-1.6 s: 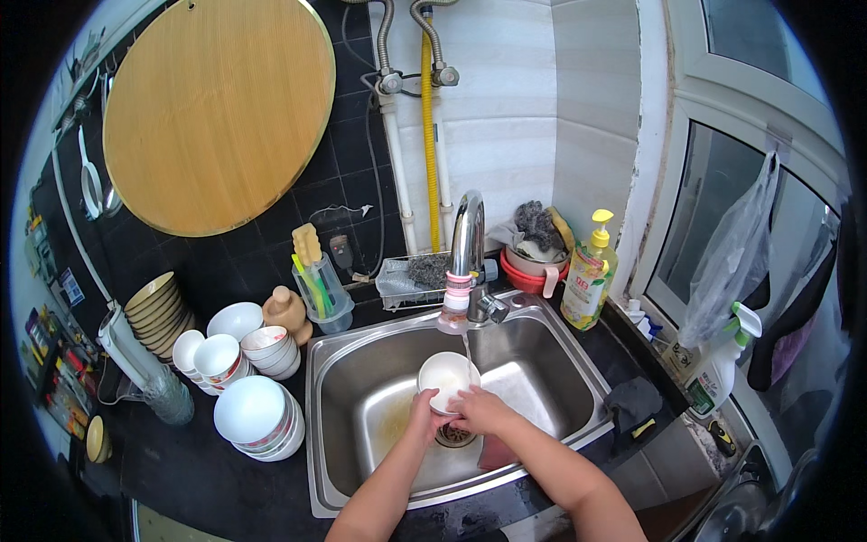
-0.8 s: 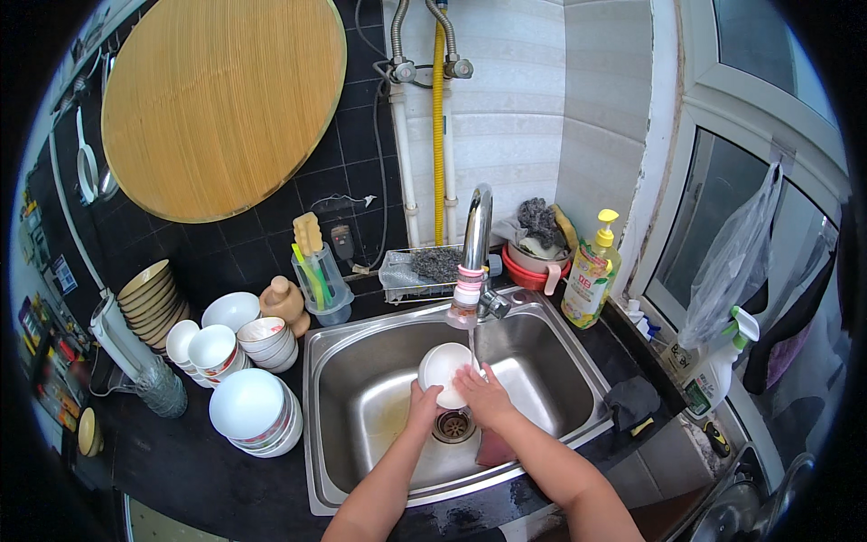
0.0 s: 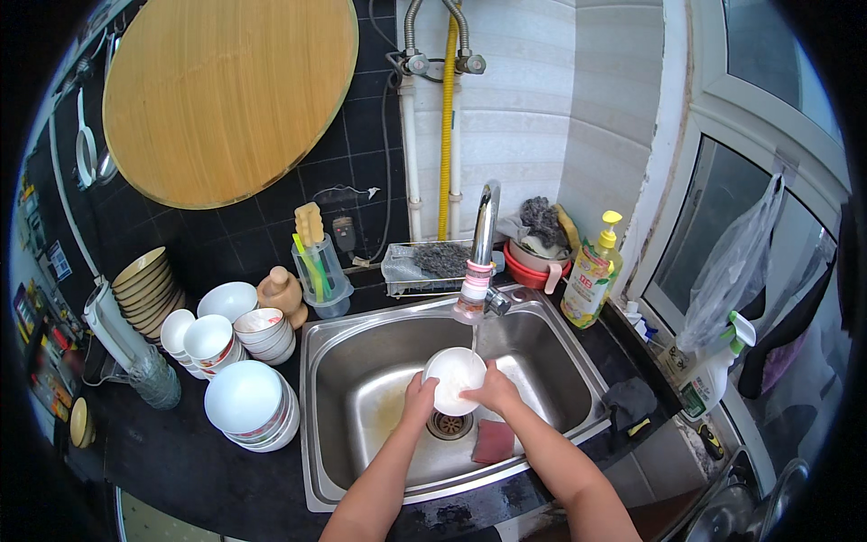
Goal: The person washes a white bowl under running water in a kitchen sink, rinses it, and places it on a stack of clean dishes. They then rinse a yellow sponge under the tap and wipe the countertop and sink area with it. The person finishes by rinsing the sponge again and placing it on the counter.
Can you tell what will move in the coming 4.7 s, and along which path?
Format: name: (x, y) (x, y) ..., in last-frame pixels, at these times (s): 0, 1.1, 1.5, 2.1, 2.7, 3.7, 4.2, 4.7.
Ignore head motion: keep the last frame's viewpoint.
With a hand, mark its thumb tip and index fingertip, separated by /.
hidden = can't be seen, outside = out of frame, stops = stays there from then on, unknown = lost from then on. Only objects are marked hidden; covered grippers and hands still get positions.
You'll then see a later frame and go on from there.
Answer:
white bowl: (455, 381) (448, 370) (454, 376) (462, 395) (465, 375) (447, 362) (464, 383) (455, 393)
left hand: (436, 380)/(431, 373) (453, 391)/(422, 370) (450, 394)/(428, 370) (448, 391)/(452, 405) (446, 385)/(441, 357) (425, 376)/(427, 366) (444, 397)/(445, 402) (439, 390)/(432, 379)
right hand: (465, 386)/(487, 365) (456, 391)/(461, 393) (468, 387)/(473, 390) (487, 384)/(487, 385) (482, 372)/(479, 374) (479, 368)/(482, 348) (496, 369)/(501, 388) (474, 392)/(478, 396)

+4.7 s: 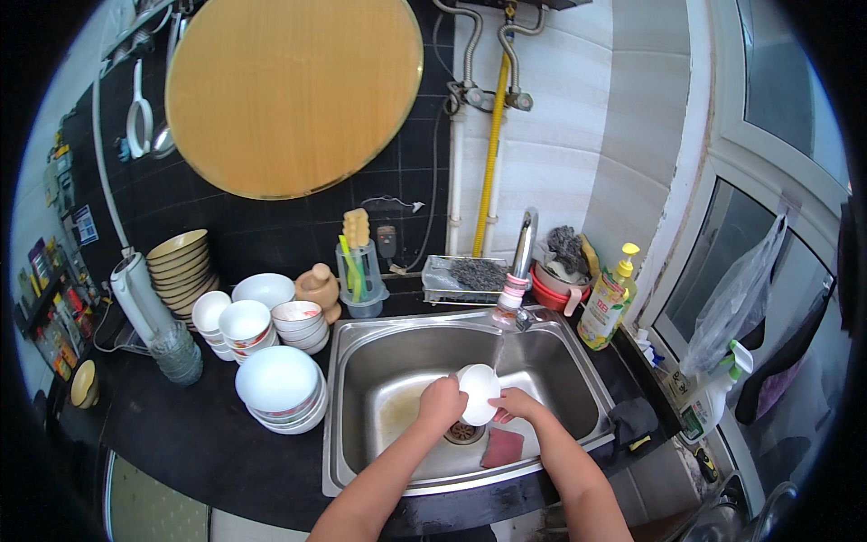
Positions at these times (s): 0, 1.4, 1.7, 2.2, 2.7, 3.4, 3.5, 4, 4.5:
white bowl: (477, 394) (405, 391) (354, 344) (277, 358) (281, 372) (274, 370) stops
pink sponge cloth: (503, 449) (503, 449) (503, 449) (503, 449) (503, 449) (503, 449) (503, 449) (503, 445) (493, 430)
left hand: (459, 394)/(453, 383) (375, 391)/(369, 390) (322, 341)/(318, 343) (252, 350)/(251, 359) (260, 369)/(254, 369) (271, 382)/(262, 387) (291, 395)/(282, 398) (429, 404)/(425, 402) (454, 410)/(451, 412)
right hand: (489, 402)/(491, 406) (443, 386)/(452, 382) (403, 345)/(413, 344) (323, 353)/(324, 331) (323, 367)/(323, 351) (483, 402)/(479, 385) (495, 408)/(492, 392) (497, 437)/(502, 427) (489, 421)/(492, 424)

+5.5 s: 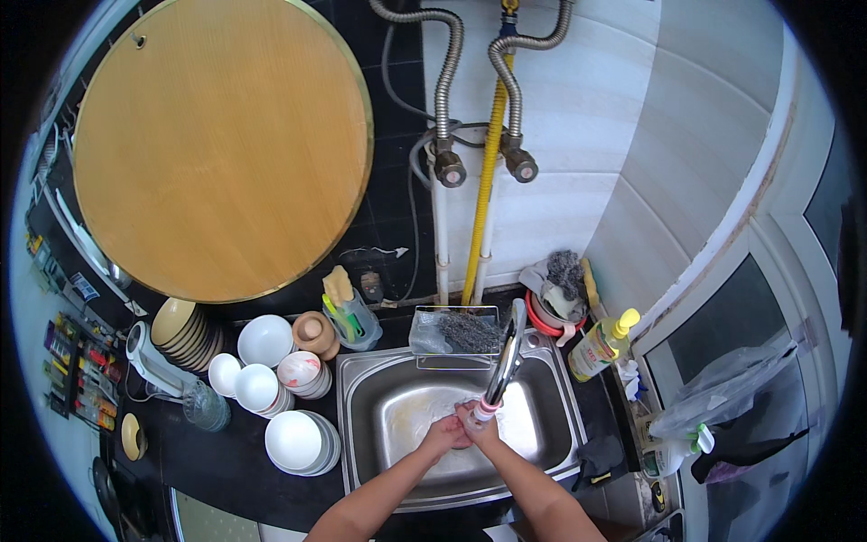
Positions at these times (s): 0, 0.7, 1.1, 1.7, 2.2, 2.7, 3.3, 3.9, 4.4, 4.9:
white bowl: (294, 440) (294, 440) (294, 440) (294, 440) (307, 438) (342, 454) (326, 473) (337, 490) (316, 470) (224, 471)
stack of floral-rimmed bowls: (308, 446) (308, 446) (308, 446) (308, 446) (323, 445) (348, 421) (341, 403) (346, 413) (316, 417) (237, 454)
pink sponge cloth: (463, 431) (411, 384) (457, 326) stops
left hand: (465, 426)/(469, 422) (392, 375)/(397, 363) (419, 327)/(414, 309) (276, 432)/(264, 432) (305, 452)/(306, 437) (344, 464)/(309, 410) (348, 457)/(279, 376) (353, 455)/(285, 389) (327, 468)/(276, 406) (241, 479)/(225, 441)
right hand: (455, 409)/(461, 411) (425, 388)/(426, 380) (436, 374)/(443, 364) (334, 422)/(354, 425) (346, 443)/(351, 432) (392, 447)/(402, 399) (392, 435)/(412, 352) (391, 441)/(410, 349) (377, 437)/(373, 375) (272, 471)/(274, 433)

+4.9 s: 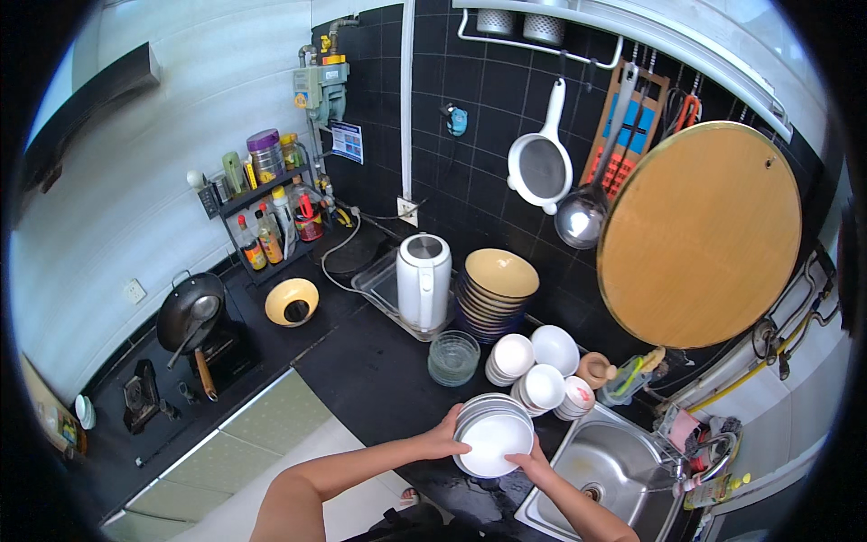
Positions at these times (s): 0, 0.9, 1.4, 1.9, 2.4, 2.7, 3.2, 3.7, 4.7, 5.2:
white bowl: (493, 443) (418, 413) (402, 381) (406, 358) (404, 354) (404, 354) (405, 356) (402, 354) (401, 343) (401, 343)
stack of floral-rimmed bowls: (493, 428) (418, 419) (402, 389) (404, 368) (403, 364) (404, 365) (405, 367) (404, 365) (397, 352) (397, 352)
left hand: (469, 449)/(465, 404) (398, 419)/(391, 401) (383, 378)/(387, 369) (390, 351)/(395, 352) (393, 336)/(391, 347) (394, 335)/(392, 346) (394, 339)/(383, 346) (387, 348)/(383, 354) (503, 406)/(514, 368) (588, 484)/(609, 461)
right hand: (506, 457)/(522, 426) (431, 424)/(442, 416) (411, 397)/(423, 396) (409, 372)/(418, 378) (420, 318)/(444, 315) (426, 309)/(444, 306) (443, 296)/(465, 279) (465, 359)/(479, 343) (587, 531)/(598, 528) outside

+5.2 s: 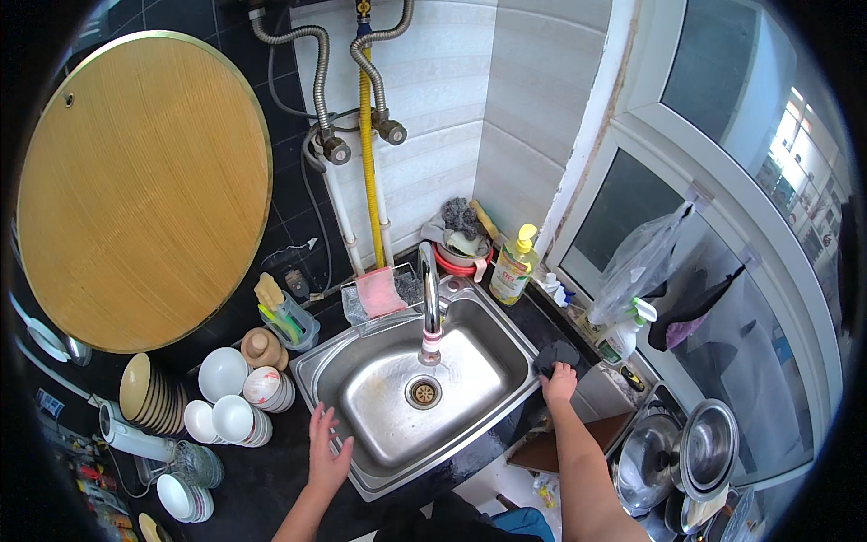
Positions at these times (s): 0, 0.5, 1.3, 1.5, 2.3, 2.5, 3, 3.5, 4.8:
yellow and dark gray sponge cloth: (555, 358) (419, 389) (441, 357) (431, 364) (444, 359) (443, 361) (441, 368) (441, 362) (444, 352)
left hand: (350, 443)/(332, 412) (392, 429)/(393, 418) (420, 373)/(416, 371) (399, 367)/(399, 368) (414, 365)/(419, 361) (412, 365)/(416, 363) (418, 375)/(423, 378) (400, 377)/(413, 369) (410, 365)/(414, 361)
right hand: (546, 376)/(555, 364) (458, 366)/(452, 368) (442, 345)/(441, 351) (436, 356)/(432, 357) (444, 359)/(440, 363) (439, 354)/(428, 359) (429, 366)/(420, 367) (444, 354)/(430, 360) (435, 354)/(432, 352)

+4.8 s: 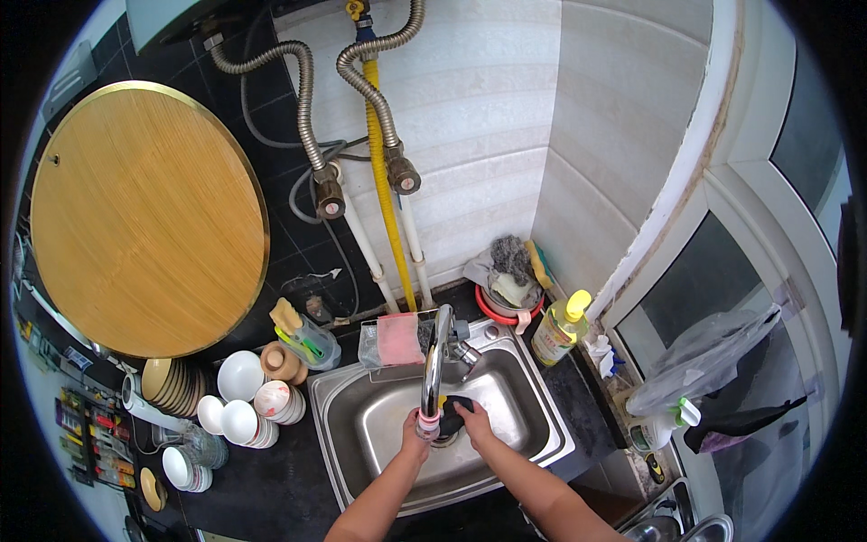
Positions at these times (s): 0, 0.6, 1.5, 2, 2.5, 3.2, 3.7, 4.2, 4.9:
yellow and dark gray sponge cloth: (451, 417) (442, 427) (439, 448) (414, 457) (388, 466) (396, 464) (396, 466) (362, 475) (301, 524)
left hand: (423, 411)/(430, 406) (425, 408)/(445, 415) (450, 459)/(451, 458) (431, 455)/(420, 457) (396, 483)/(383, 480) (389, 464)/(387, 461) (386, 464)/(385, 456) (349, 469)/(356, 450) (280, 520)/(281, 519)
right hand: (453, 404)/(452, 399) (442, 401)/(435, 408) (413, 441)/(403, 432) (414, 421)/(407, 424) (402, 475)/(377, 451) (395, 467)/(402, 465) (391, 479)/(397, 469) (374, 459)/(373, 451) (296, 513)/(295, 503)

